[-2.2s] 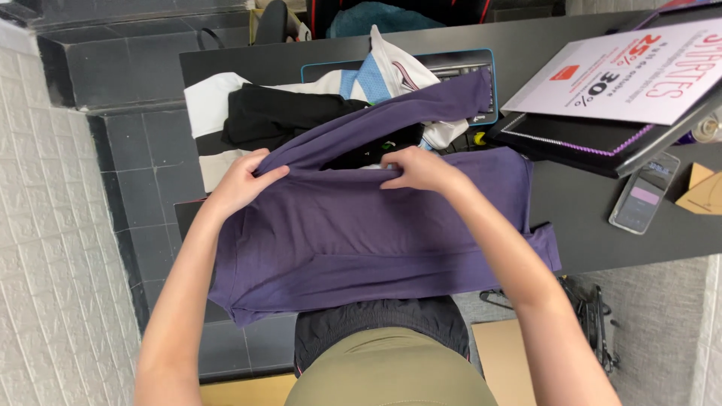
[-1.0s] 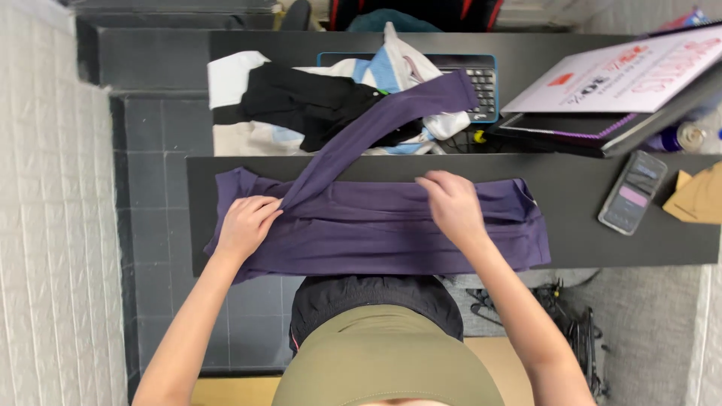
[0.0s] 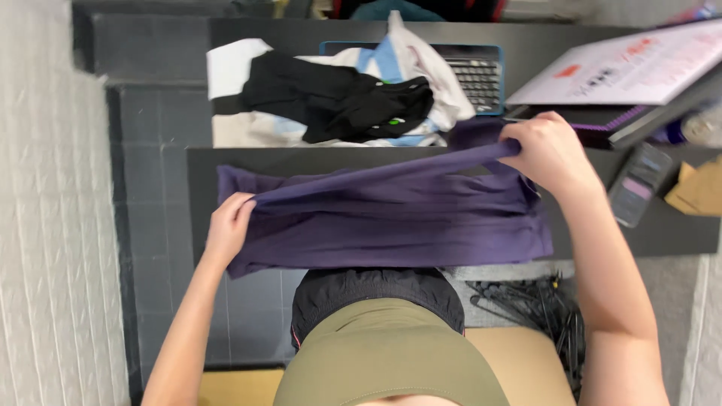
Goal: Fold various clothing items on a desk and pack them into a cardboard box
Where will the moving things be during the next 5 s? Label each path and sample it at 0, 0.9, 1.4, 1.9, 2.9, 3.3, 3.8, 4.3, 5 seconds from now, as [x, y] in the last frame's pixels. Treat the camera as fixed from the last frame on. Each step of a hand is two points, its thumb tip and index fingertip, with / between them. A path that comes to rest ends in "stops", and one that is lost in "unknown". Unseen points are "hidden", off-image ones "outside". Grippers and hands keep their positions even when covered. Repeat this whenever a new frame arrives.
purple long-sleeve shirt: [384, 214] [394, 225] [403, 224] [421, 212] [370, 217] [363, 212] [348, 220] [353, 220] [432, 208]
left hand: [252, 202]/[256, 202] [239, 191]/[245, 194] [286, 199]/[292, 183] [382, 226]/[379, 189] [441, 185]/[438, 189] [410, 190]/[400, 166] [280, 247]/[266, 246] [284, 246]/[270, 251] [448, 257]/[445, 235]
right hand: [506, 155]/[506, 145] [545, 207]/[541, 199] [523, 205]/[541, 183] [525, 201]/[537, 193] [437, 232]/[444, 203] [409, 243]/[403, 213] [328, 212]/[319, 216] [291, 201]/[269, 182] [468, 175]/[467, 182]

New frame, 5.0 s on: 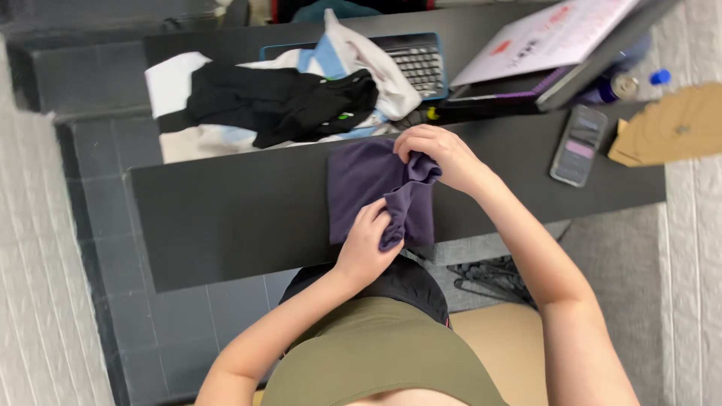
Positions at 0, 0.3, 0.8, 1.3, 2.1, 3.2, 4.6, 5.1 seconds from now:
purple long-sleeve shirt: [378, 192] [387, 191] [407, 186] [412, 191] [417, 386] outside outside outside
left hand: [401, 237]/[396, 217] [424, 250]/[406, 221] [396, 236]/[391, 178] [390, 210]/[365, 190] [442, 378]/[437, 353] outside outside outside
right hand: [406, 154]/[406, 161] [454, 178]/[434, 161] [429, 223]/[420, 199] [412, 224]/[433, 227] outside outside outside outside

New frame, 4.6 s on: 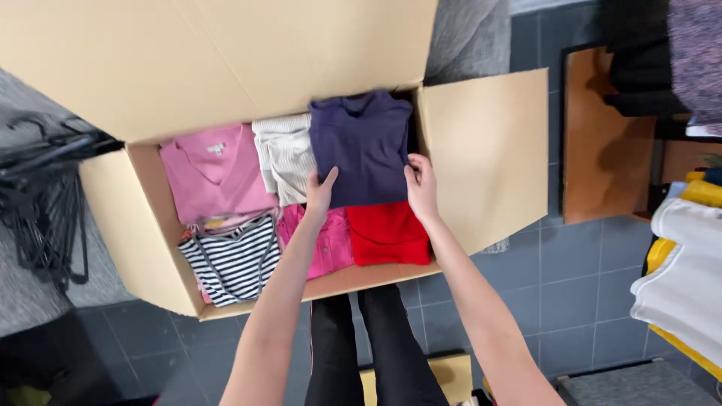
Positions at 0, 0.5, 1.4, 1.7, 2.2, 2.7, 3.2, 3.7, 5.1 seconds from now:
left hand: [339, 166]/[329, 159] [346, 191]/[330, 164] [299, 308]/[289, 287] outside outside outside outside outside outside
right hand: [408, 164]/[410, 154] [364, 184]/[366, 148] [383, 254]/[383, 223] [338, 332]/[336, 317] outside outside outside outside outside

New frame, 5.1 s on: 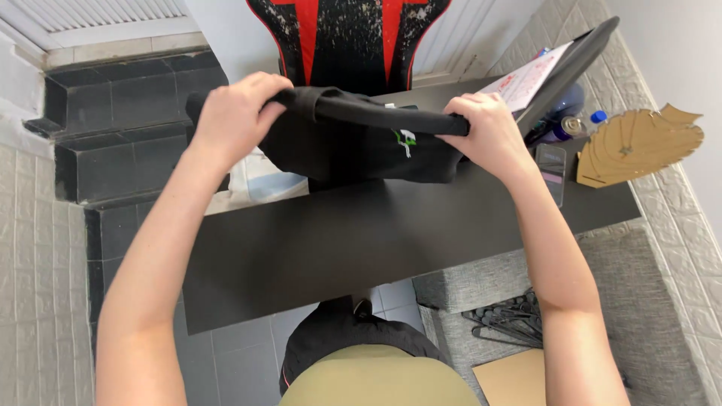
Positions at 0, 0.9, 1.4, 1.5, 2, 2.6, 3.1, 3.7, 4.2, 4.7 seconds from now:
black T-shirt with green logo: [355, 135] [396, 151] [494, 226] [524, 250] [376, 214] [351, 238] [352, 232] [353, 233] [362, 252] [363, 243]
left hand: [278, 103]/[289, 88] outside unknown
right hand: [440, 133]/[449, 124] [564, 225]/[579, 184] [691, 280]/[711, 326] outside [315, 350]/[316, 344] [361, 252]/[378, 231] [397, 253]/[404, 228] [467, 278]/[495, 261] [494, 290]/[492, 292] [510, 265]/[509, 258]

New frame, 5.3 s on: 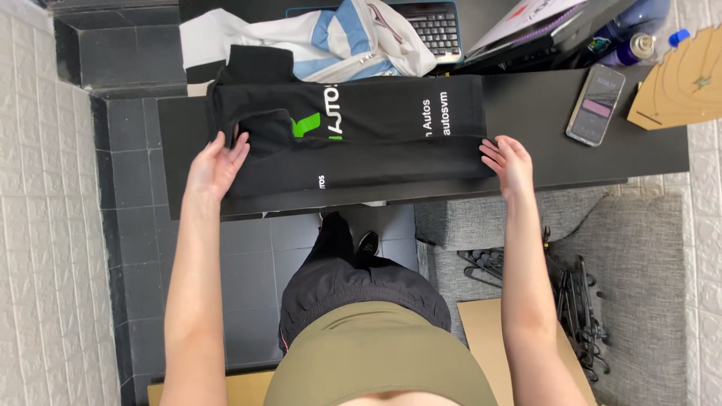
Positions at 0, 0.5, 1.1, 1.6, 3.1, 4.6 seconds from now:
black T-shirt with green logo: [352, 135] [353, 125] [337, 127] [339, 128] [349, 134] [351, 146]
left hand: [221, 133]/[229, 128] [234, 178]/[223, 176] [227, 188]/[218, 197] [223, 188]/[216, 196] [239, 193]/[247, 184] [290, 94]/[274, 77]
right hand: [500, 138]/[497, 137] [402, 195]/[402, 165] [345, 158]/[341, 145] [242, 118]/[221, 103] [470, 170]/[466, 161] [478, 173]/[464, 165]

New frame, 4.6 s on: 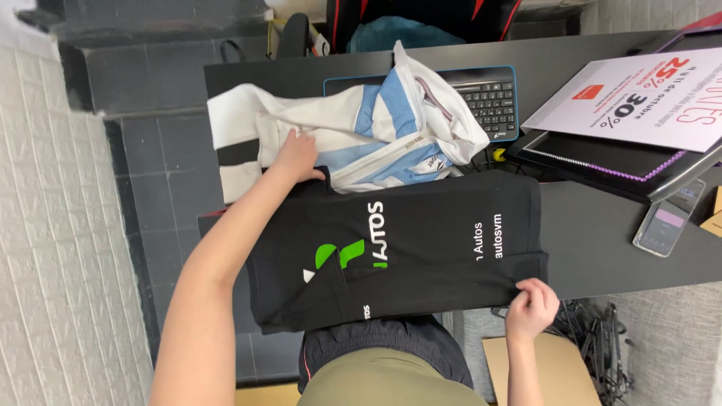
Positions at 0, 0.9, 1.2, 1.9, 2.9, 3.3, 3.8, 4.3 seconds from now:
black T-shirt with green logo: [395, 248] [388, 239] [387, 242] [394, 277] [397, 282] [398, 269] [394, 278] [394, 283]
left hand: [327, 178]/[308, 155] [306, 158]/[308, 141] [297, 174]/[302, 156] [264, 282]/[277, 269] [275, 274]/[259, 261] [272, 239]/[265, 235] [246, 257]/[238, 253] [275, 335]/[261, 332]
right hand: [533, 295]/[519, 287] [409, 196]/[414, 179] [360, 190]/[363, 165] [525, 233]/[526, 228] [521, 219]/[534, 213] [531, 205]/[530, 203] [546, 215]/[552, 219] [342, 322]/[337, 320]

